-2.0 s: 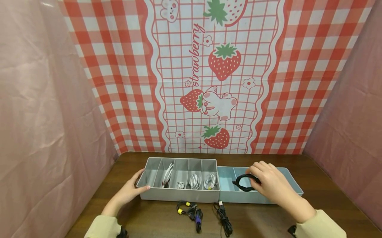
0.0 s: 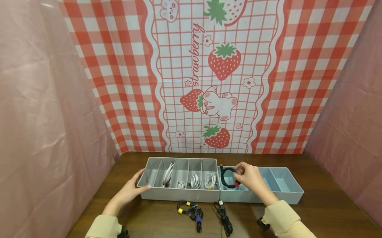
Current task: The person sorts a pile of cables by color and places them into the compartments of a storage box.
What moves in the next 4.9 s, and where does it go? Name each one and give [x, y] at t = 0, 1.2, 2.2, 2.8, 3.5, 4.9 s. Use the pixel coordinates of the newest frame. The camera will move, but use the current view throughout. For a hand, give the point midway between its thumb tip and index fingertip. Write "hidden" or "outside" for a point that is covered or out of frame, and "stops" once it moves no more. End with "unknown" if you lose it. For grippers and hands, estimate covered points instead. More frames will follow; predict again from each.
right hand: [237, 171] [232, 176] [237, 170] [240, 172] [241, 182] [230, 214]

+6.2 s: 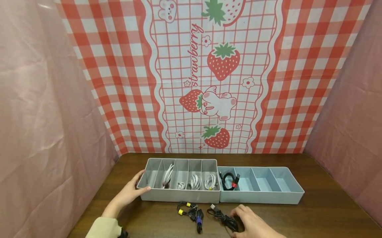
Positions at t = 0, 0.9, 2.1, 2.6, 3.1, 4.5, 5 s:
bundled plain black USB cable: [224, 219] [227, 218] [232, 213] [237, 209] [241, 201] [252, 176] [254, 173]
right hand: [234, 224] [236, 220] [239, 209] [242, 205] [246, 197] [259, 172] [262, 169]

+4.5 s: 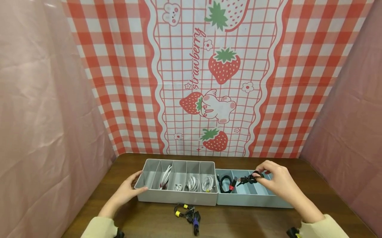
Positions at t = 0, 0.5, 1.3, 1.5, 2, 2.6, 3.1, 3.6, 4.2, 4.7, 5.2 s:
right hand: [257, 175] [259, 172] [253, 174] [252, 174] [249, 177] [251, 179] [253, 180] [257, 181] [259, 180] [257, 177] [257, 174]

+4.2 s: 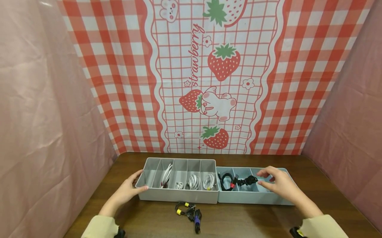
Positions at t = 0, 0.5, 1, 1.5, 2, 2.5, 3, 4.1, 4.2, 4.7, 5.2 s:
right hand: [260, 178] [259, 175] [258, 172] [252, 174] [242, 178] [229, 183] [218, 189] [203, 208] [202, 210] [199, 216] [198, 225]

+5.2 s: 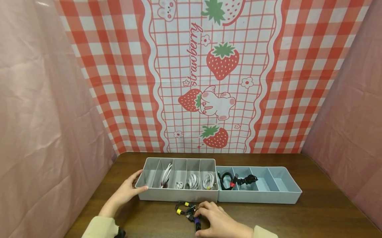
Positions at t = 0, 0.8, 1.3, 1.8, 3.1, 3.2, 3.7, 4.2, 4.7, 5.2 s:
black cable with purple tie: [198, 221] [201, 220] [203, 222] [205, 223] [213, 219] [214, 218] [219, 213] [222, 205] [226, 197] [233, 187]
right hand: [198, 224] [207, 221] [213, 221] [213, 220] [217, 212] [218, 211] [223, 207] [226, 199] [230, 192] [236, 182]

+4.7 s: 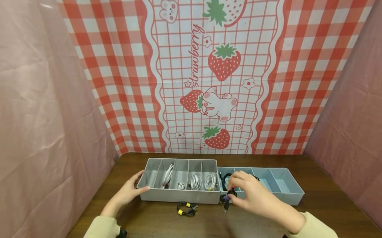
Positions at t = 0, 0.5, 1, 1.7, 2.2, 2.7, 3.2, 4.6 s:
black cable with purple tie: [227, 198] [234, 187] [242, 180] [254, 171] [260, 168] [266, 168] [269, 170] [267, 180]
right hand: [231, 193] [238, 183] [246, 176] [260, 169] [267, 167] [273, 167] [276, 169] [271, 177]

